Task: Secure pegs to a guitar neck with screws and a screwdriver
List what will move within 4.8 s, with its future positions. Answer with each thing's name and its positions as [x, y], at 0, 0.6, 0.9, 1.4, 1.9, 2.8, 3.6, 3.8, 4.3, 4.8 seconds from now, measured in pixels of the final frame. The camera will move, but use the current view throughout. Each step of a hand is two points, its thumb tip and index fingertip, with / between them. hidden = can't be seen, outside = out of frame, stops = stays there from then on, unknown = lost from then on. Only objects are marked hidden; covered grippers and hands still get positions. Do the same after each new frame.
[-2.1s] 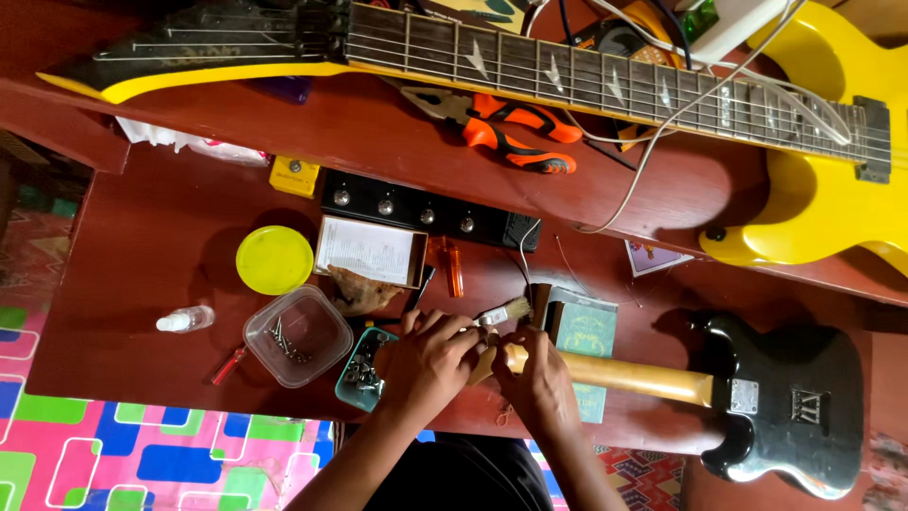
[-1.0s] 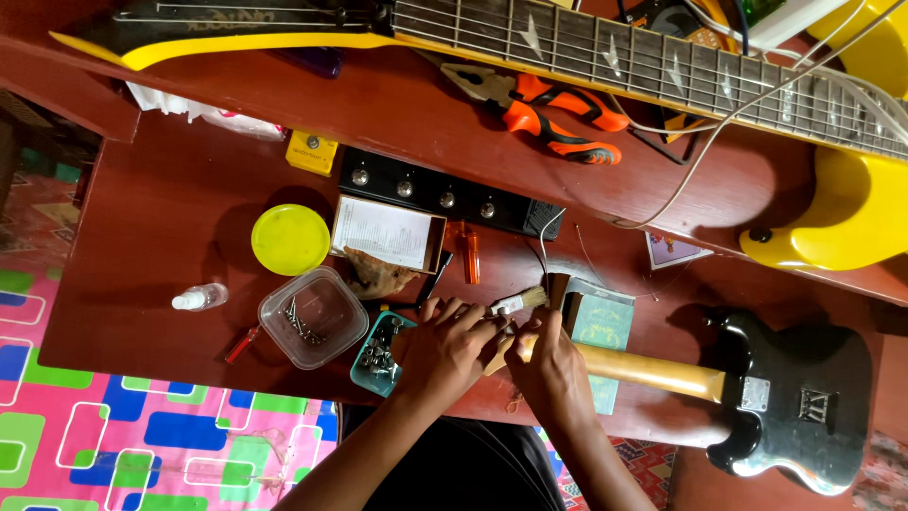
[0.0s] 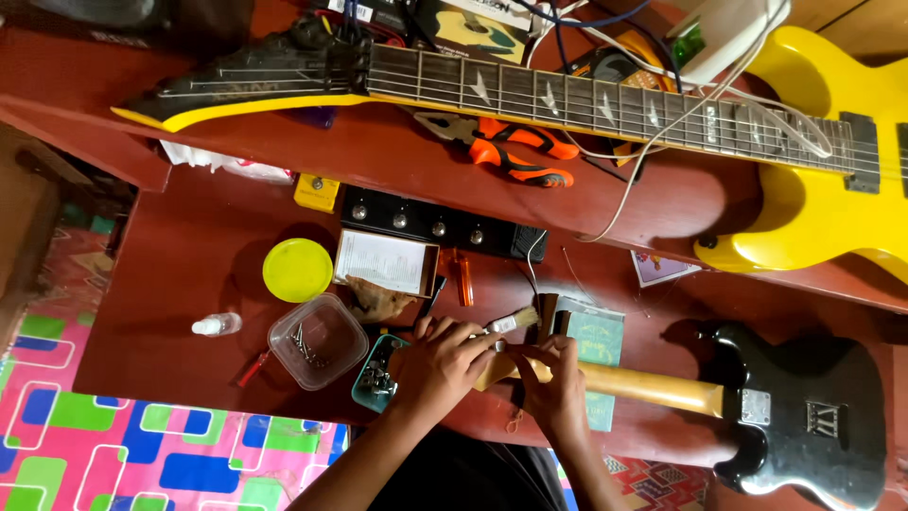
red-handled screwdriver: [264, 358] [264, 358] [253, 354] [199, 414] [335, 401] [590, 376] [584, 363] [575, 356] [557, 361] hidden
left hand: [491, 350]/[500, 333] [263, 402]/[254, 378] [254, 369]/[239, 354] [201, 443]/[181, 433] outside/[525, 485] [496, 355]/[509, 349] [502, 349]/[512, 346] [503, 348]/[510, 345] [524, 341]/[542, 332] [591, 362]/[597, 345]
right hand: [509, 359]/[542, 352] [522, 351]/[545, 346] [533, 353]/[552, 339] [542, 353]/[549, 344] [516, 494]/[526, 430] [596, 368]/[560, 379] [581, 354]/[553, 373] [574, 348]/[550, 370] [550, 359]/[543, 371] [569, 367]/[560, 325]

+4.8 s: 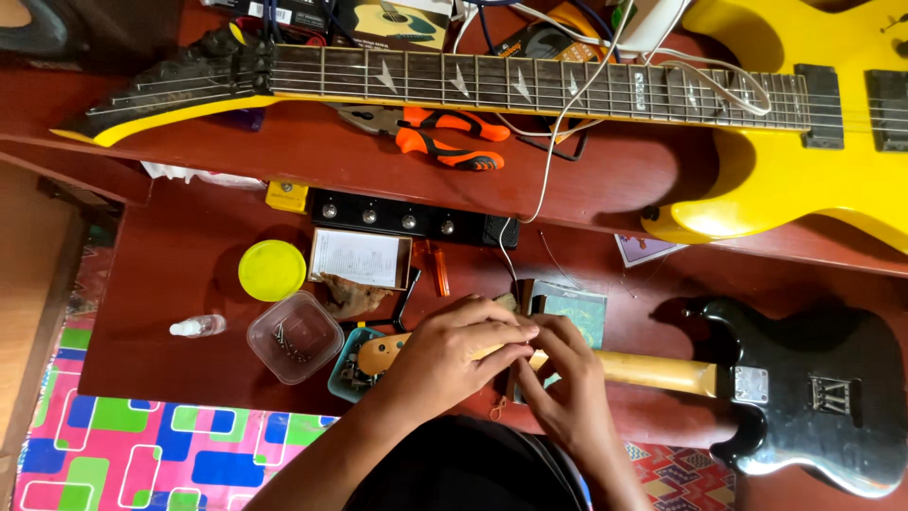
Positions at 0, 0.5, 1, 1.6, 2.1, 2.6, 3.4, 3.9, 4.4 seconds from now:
left hand: [529, 345]/[534, 327] [529, 350]/[544, 339] [525, 353]/[538, 337] [517, 331]/[530, 322] [525, 340]/[536, 325] [520, 344]/[527, 334] [517, 345]/[524, 335] [526, 345]/[533, 321] [554, 355]/[561, 337]
right hand: [520, 352]/[512, 311] [514, 347]/[510, 341] [511, 339]/[528, 340] [494, 334]/[510, 324] [515, 324]/[519, 321] [522, 321]/[526, 329] [523, 322]/[535, 327] [525, 321]/[536, 321] [536, 336]/[540, 335]

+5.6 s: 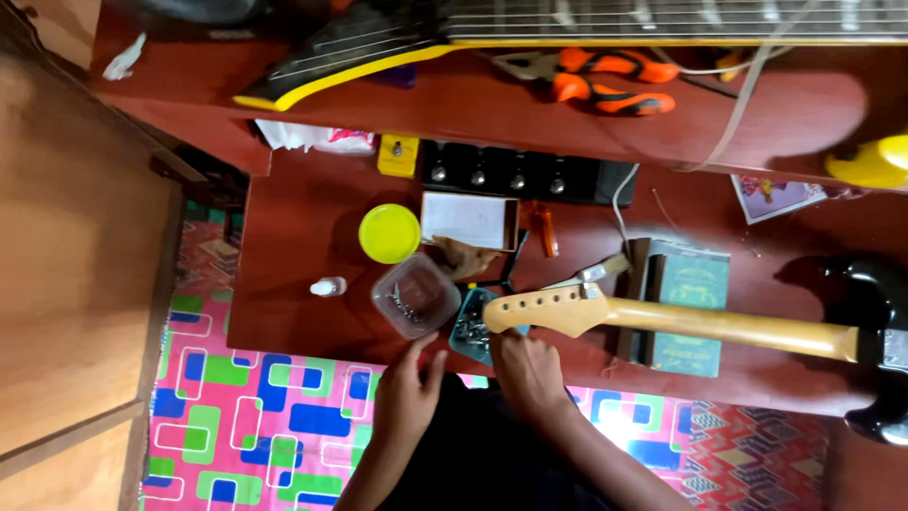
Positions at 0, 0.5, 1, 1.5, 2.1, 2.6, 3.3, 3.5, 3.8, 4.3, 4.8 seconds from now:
red-handled screwdriver: hidden [372, 378] [384, 372] [433, 375] [534, 334] [545, 273] [557, 275] [554, 275] [529, 282] [478, 355] [395, 391]
chrome tuning peg: hidden hidden hidden hidden [575, 350] [573, 292] stops
left hand: [438, 355]/[434, 339] [447, 361]/[454, 351] [449, 358]/[448, 356] [446, 369]/[457, 344] [588, 333]/[583, 335] [586, 280]/[578, 273] [576, 281]/[572, 279] [574, 282]/[570, 277] [578, 286]/[564, 262] [499, 335]/[507, 327] [470, 368]/[471, 359]
right hand: [506, 354]/[500, 357] [506, 350]/[494, 358] [492, 346]/[495, 346] [487, 366]/[476, 347] [594, 369]/[588, 361] [588, 306]/[588, 298] [579, 306]/[581, 296] [574, 310]/[577, 297] [613, 320]/[615, 308] [588, 372]/[575, 359] [507, 354]/[498, 349]

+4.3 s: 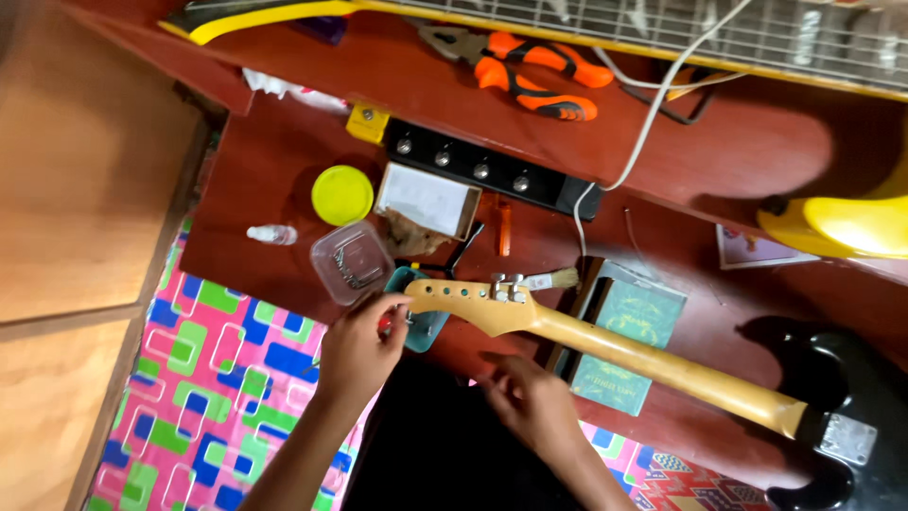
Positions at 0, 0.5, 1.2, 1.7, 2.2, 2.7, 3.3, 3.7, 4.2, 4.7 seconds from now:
red-handled screwdriver: [377, 329] [308, 346] [317, 330] [322, 333] [355, 357] [395, 359] [466, 366] [498, 371] [489, 368] [463, 306]
left hand: [405, 314]/[415, 309] [387, 342]/[390, 334] [377, 345]/[376, 347] [379, 344]/[381, 342] [377, 347]/[380, 341] [437, 350]/[450, 339] [502, 340]/[503, 335] [518, 342]/[526, 342] [522, 347]/[526, 346] [495, 305]/[503, 253]
right hand: [493, 374]/[486, 358] [431, 338]/[426, 331] [421, 340]/[423, 339] [426, 333]/[426, 344] [400, 350]/[411, 348] [467, 343]/[461, 358] [515, 339]/[521, 346] [528, 350]/[526, 352] [523, 351]/[522, 357] [525, 316]/[528, 317]

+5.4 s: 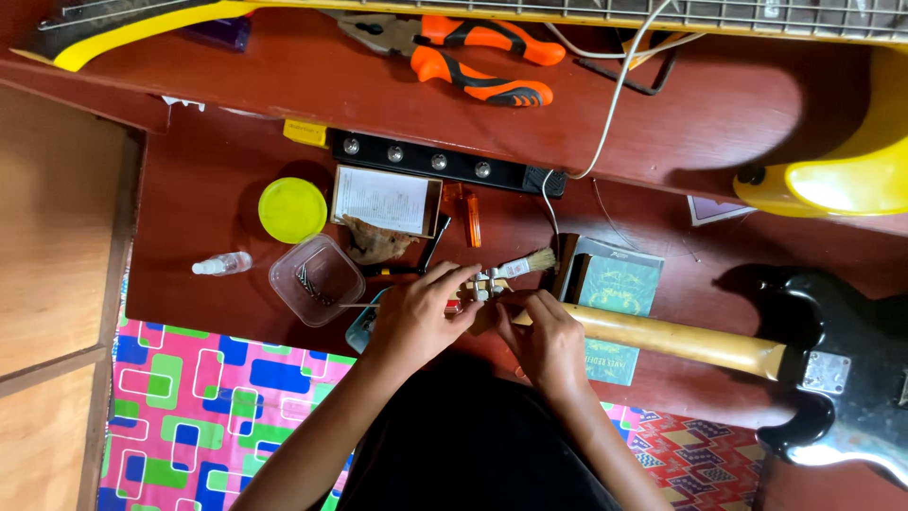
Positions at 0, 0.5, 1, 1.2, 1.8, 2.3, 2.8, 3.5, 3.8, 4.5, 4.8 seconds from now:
right hand: [497, 306]/[501, 304] [496, 304]/[497, 304] [496, 306]/[497, 308] [493, 307]/[498, 307] [489, 315]/[489, 306] [490, 314]/[488, 304] [527, 291]/[526, 283] stops

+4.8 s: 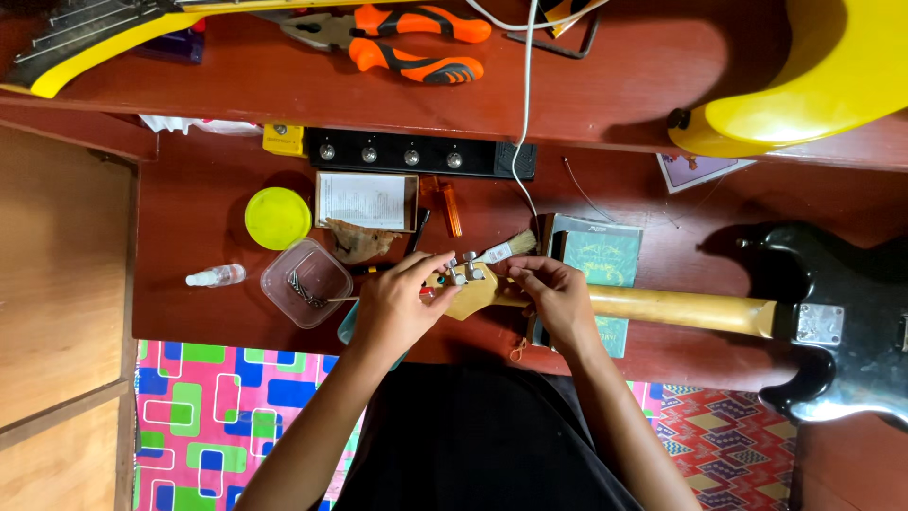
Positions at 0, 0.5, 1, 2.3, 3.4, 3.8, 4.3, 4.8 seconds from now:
red-handled screwdriver: [421, 291] [426, 292] [426, 287] [408, 273] [522, 283] [518, 282] [501, 283] [495, 281]
left hand: [454, 291]/[455, 259] [456, 290]/[455, 258] [458, 287]/[453, 259] [424, 269]/[438, 247] [447, 297]/[453, 296] [447, 299]/[451, 296] [448, 297]/[453, 296] [442, 293]/[454, 291]
right hand: [509, 271]/[508, 264] [500, 277]/[497, 269] [467, 282]/[481, 275] [484, 278]/[483, 269] [534, 283]/[534, 284] [533, 280]/[531, 272] [502, 281]/[511, 279] [487, 284]/[502, 274]

